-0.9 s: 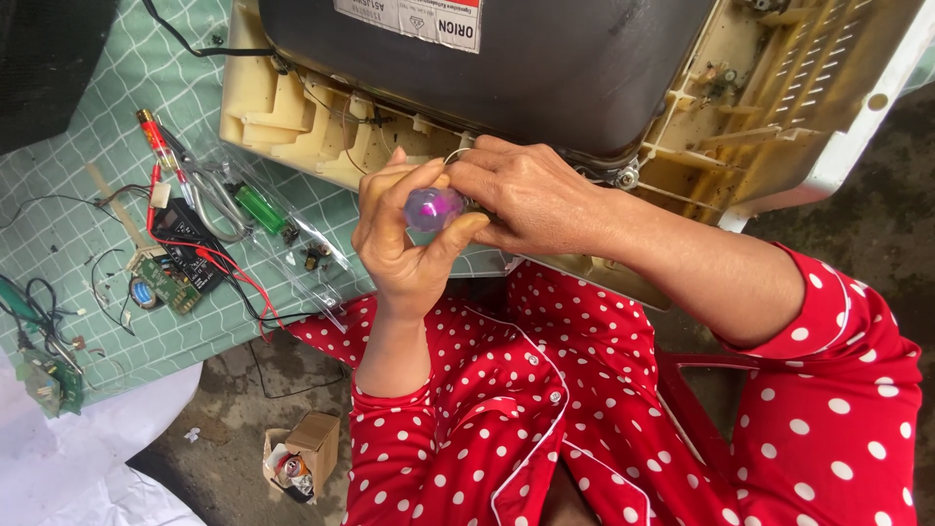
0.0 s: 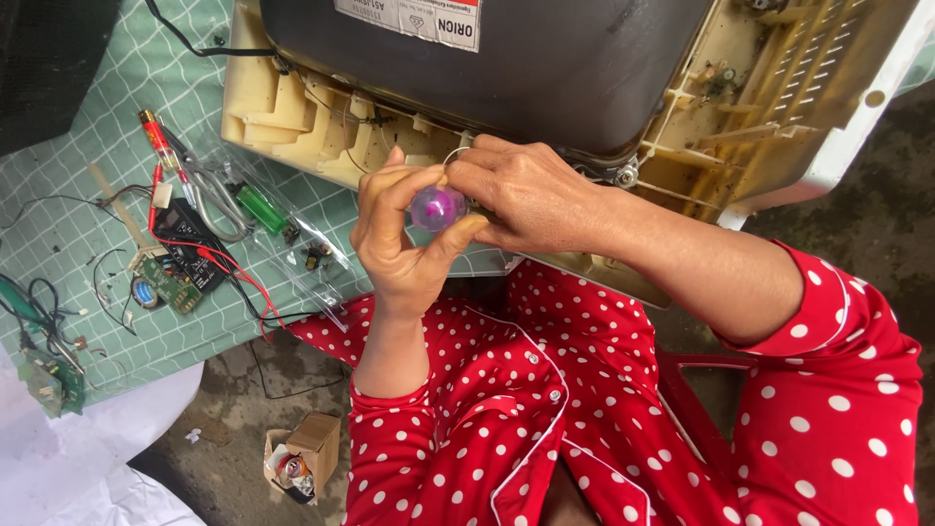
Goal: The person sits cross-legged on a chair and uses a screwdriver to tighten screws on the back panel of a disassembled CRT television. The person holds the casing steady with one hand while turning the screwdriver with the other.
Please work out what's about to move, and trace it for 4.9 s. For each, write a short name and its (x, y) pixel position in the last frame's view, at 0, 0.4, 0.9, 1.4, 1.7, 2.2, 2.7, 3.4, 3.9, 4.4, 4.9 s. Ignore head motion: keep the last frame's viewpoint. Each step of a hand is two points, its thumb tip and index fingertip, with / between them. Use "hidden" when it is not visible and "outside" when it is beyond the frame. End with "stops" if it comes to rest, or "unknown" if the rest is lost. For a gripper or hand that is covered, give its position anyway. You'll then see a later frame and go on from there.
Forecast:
purple-handled screwdriver: (435, 209) (437, 210) (425, 219) (438, 213) (443, 208) (441, 200) (432, 217) (440, 206) (437, 211) (446, 216) (454, 216)
left hand: (485, 221)/(437, 173) (482, 221)/(431, 172) (483, 225)/(425, 189) (485, 223)/(432, 189) (478, 222)/(441, 177) (464, 218)/(436, 167) (483, 224)/(419, 175) (469, 221)/(438, 178) (472, 222)/(440, 176) (486, 227)/(445, 181) (480, 223)/(452, 176)

